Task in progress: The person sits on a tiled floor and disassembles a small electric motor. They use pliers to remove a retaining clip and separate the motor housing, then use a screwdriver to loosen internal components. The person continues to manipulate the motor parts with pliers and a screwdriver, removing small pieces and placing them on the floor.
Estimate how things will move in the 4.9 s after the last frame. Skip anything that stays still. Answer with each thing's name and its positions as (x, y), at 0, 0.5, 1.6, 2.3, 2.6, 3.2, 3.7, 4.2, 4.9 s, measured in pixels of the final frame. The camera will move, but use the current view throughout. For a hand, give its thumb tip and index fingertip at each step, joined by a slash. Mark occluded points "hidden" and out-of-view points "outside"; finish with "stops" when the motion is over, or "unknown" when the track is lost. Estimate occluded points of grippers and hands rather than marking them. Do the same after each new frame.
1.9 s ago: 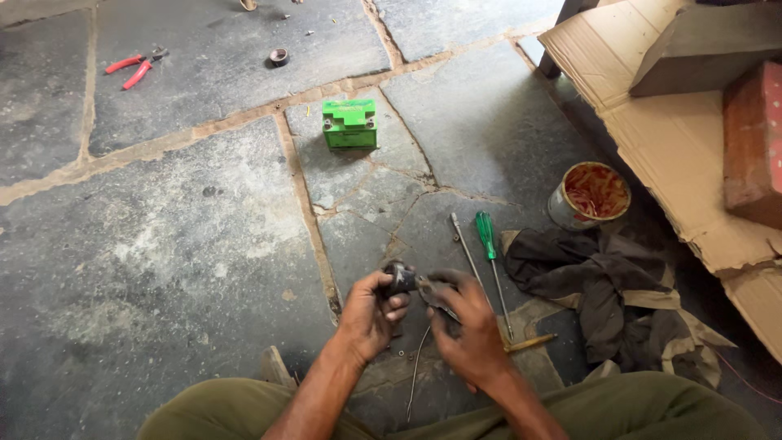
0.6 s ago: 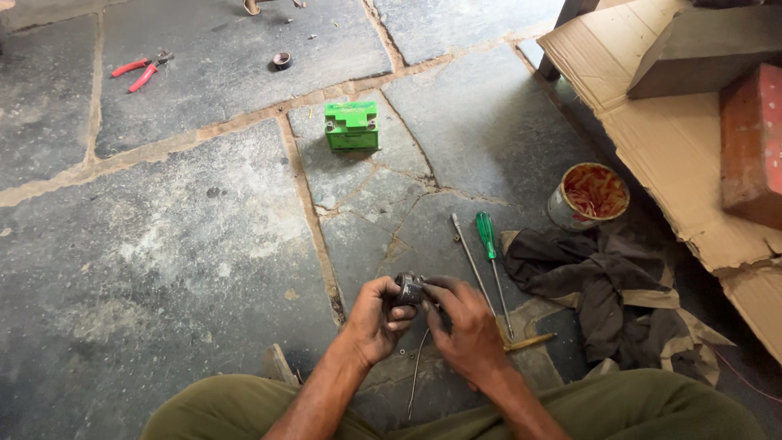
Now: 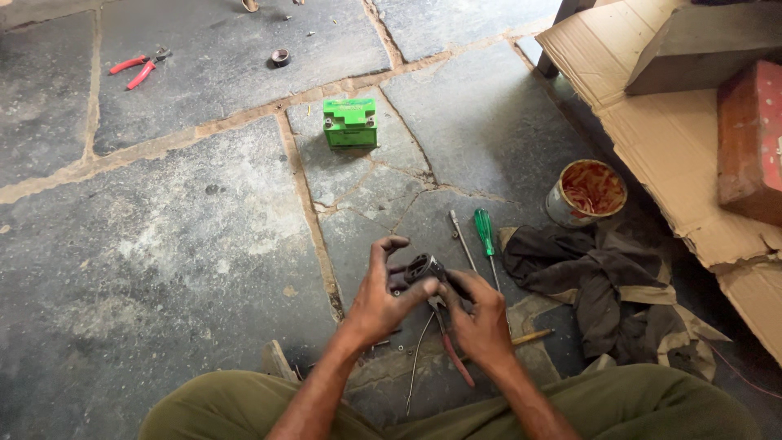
left hand: (431, 282)/(401, 245) (430, 287)/(423, 266) stops

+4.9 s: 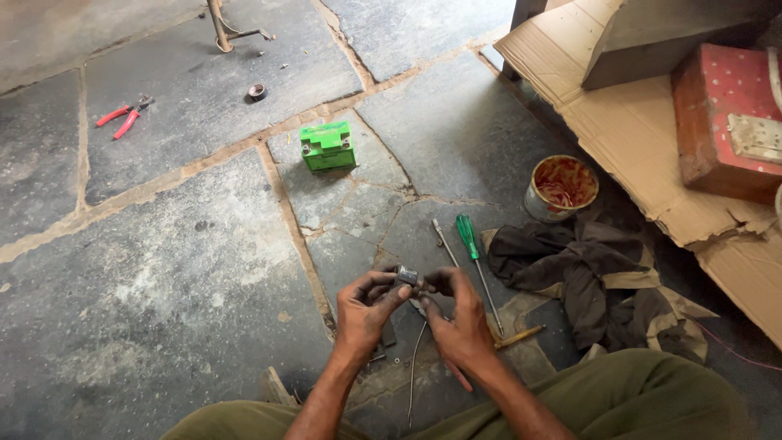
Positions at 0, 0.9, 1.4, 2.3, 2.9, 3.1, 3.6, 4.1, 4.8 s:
small dark metal motor end housing: (408, 277) (408, 277) (409, 278) (407, 277) (361, 277) (348, 290) (329, 288) (335, 286) (348, 279)
combination pliers with worn red handle: (430, 325) (430, 325) (430, 325) (430, 325) (425, 314) (423, 309) (439, 298) (392, 336) (409, 325)
left hand: (405, 291)/(402, 277) (407, 293)/(403, 280) (407, 292)/(404, 279) (404, 291)/(403, 279) (344, 267)/(360, 268) (325, 262)/(338, 277) (304, 261)/(323, 280) (306, 251)/(343, 264) (327, 253)/(353, 264)
right hand: (424, 297)/(434, 275) (426, 289)/(431, 273) (425, 295)/(431, 285) (428, 292)/(433, 286) (419, 332)/(438, 294) (439, 363)/(434, 303) (447, 330)/(461, 307) (403, 351)/(397, 348) (431, 362)/(425, 362)

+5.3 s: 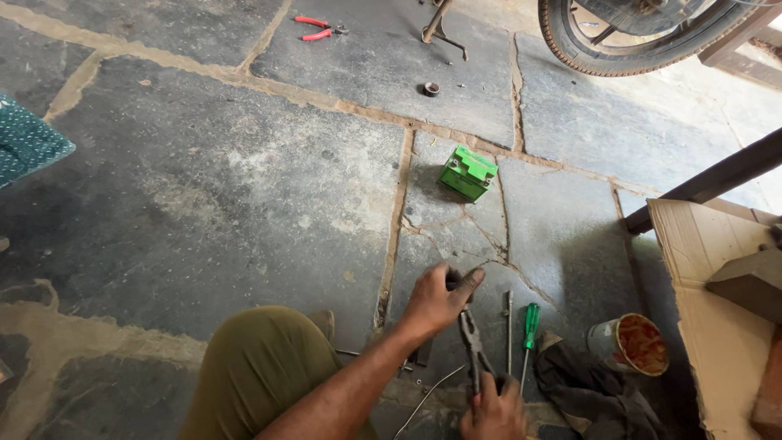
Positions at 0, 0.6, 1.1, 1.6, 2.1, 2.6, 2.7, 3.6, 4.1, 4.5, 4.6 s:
small dark metal motor end housing: (456, 282) (461, 285) (457, 281) (459, 287) (451, 282) (469, 315) (465, 322) (476, 325) stops
combination pliers with worn red handle: (473, 346) (483, 346) (473, 345) (483, 342) (474, 362) (479, 354) stops
left hand: (480, 279)/(457, 293) (493, 304)/(466, 283) (480, 298)/(466, 276) (481, 295)/(477, 270) (480, 287)/(450, 275) (487, 302)/(469, 305) (487, 306)/(470, 309) (491, 324)/(475, 320) stops
right hand: (474, 399)/(483, 368) (486, 406)/(491, 368) (470, 394)/(472, 369) (475, 385)/(475, 366) (473, 402)/(480, 381) (501, 342)/(482, 336) (492, 337)/(475, 336) (483, 348)/(491, 341) (481, 348)/(489, 340) (479, 346)/(482, 337) (483, 340)/(472, 335)

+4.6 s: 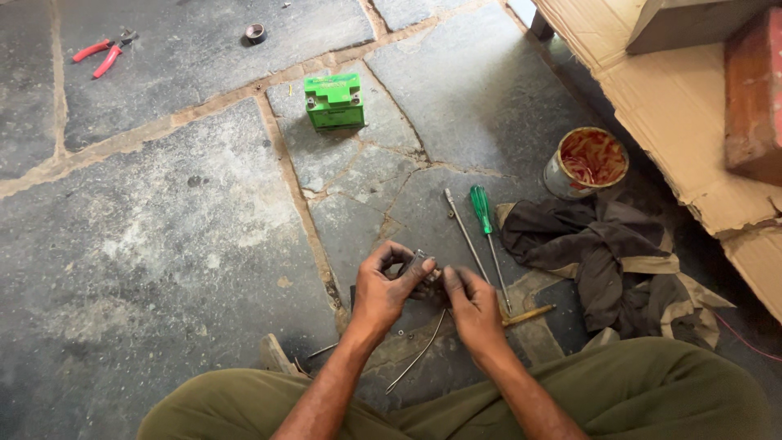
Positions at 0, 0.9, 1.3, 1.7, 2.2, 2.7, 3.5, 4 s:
left hand: (427, 262)/(417, 264) (424, 260)/(412, 264) (425, 260)/(414, 262) (425, 260)/(413, 260) (419, 254)/(409, 258) (422, 259)/(412, 260) (418, 256)/(405, 229) (411, 251)/(412, 241)
right hand: (442, 271)/(432, 270) (447, 285)/(456, 264) (455, 274)/(448, 269) (450, 270)/(435, 274) (445, 287)/(448, 266) (458, 269)/(448, 263) (432, 288)/(428, 270) (430, 288)/(419, 276)

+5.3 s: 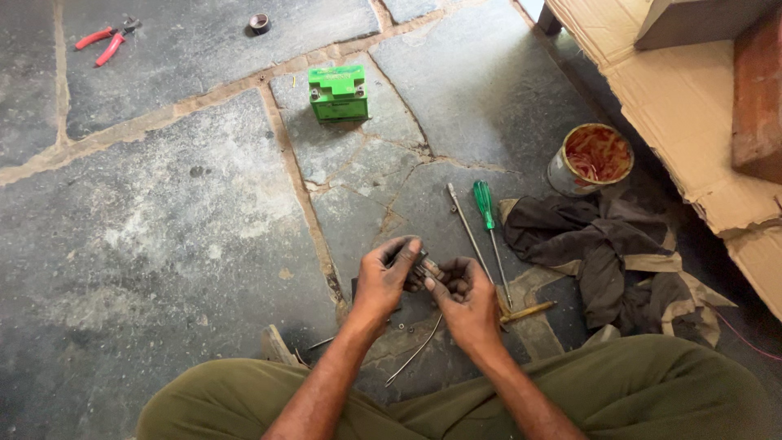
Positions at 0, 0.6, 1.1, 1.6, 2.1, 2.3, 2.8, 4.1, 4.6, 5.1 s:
small dark metal motor end housing: (419, 268) (421, 270) (417, 265) (414, 270) (415, 273) (414, 275) (404, 268) (433, 267) (430, 276) (428, 289)
combination pliers with worn red handle: (436, 282) (436, 282) (436, 282) (436, 282) (436, 282) (436, 282) (436, 282) (436, 282) (436, 282) (422, 312)
left hand: (415, 245)/(419, 243) (423, 249)/(421, 242) (419, 248)/(420, 240) (399, 238)/(421, 248) (406, 243)/(417, 262) (407, 245)/(414, 265) (377, 233)/(407, 253) (439, 257)/(429, 251) (440, 279)/(423, 267) (423, 288)/(410, 275)
right hand: (430, 280)/(443, 268) (442, 270)/(428, 280) (441, 278)/(446, 263) (427, 277)/(429, 276) (428, 285)/(433, 279) (431, 294)/(434, 287) (449, 266)/(449, 278) (444, 275)/(456, 251) (534, 241)/(544, 227) (448, 323)/(459, 286)

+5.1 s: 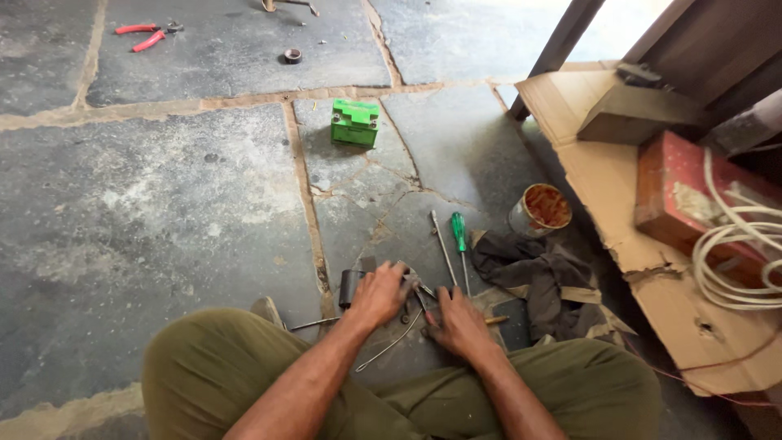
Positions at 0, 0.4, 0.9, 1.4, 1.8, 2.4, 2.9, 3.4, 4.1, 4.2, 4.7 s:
combination pliers with worn red handle: (420, 290) (480, 289) (503, 275) (509, 249) (502, 248) (459, 264) (455, 254) (465, 252) (443, 256) (446, 253) (423, 273)
black cylindrical motor body: (351, 288) (351, 288) (351, 288) (351, 288) (351, 288) (393, 279) (363, 285) stops
long thin metal bolt: (315, 323) (315, 323) (315, 323) (374, 321) (402, 312) (450, 231) (448, 230) (458, 246) (406, 243) (409, 245) (422, 250)
left hand: (416, 281)/(405, 273) (355, 263)/(352, 252) (336, 318)/(335, 309) (341, 327)/(343, 321) (369, 320)/(367, 313) (434, 264)/(427, 257) (421, 262)/(417, 259) (433, 276)/(431, 264) (404, 269)/(399, 260) (405, 275)/(399, 266) (415, 280)/(406, 271)
right hand: (427, 319)/(440, 290) (485, 293)/(481, 299) (494, 286)/(487, 292) (476, 276)/(478, 267) (473, 273)/(474, 266) (441, 294)/(442, 289) (438, 292)/(436, 280) (444, 288)/(446, 280) (418, 302)/(429, 284) (420, 299)/(430, 281) (428, 313)/(435, 299)

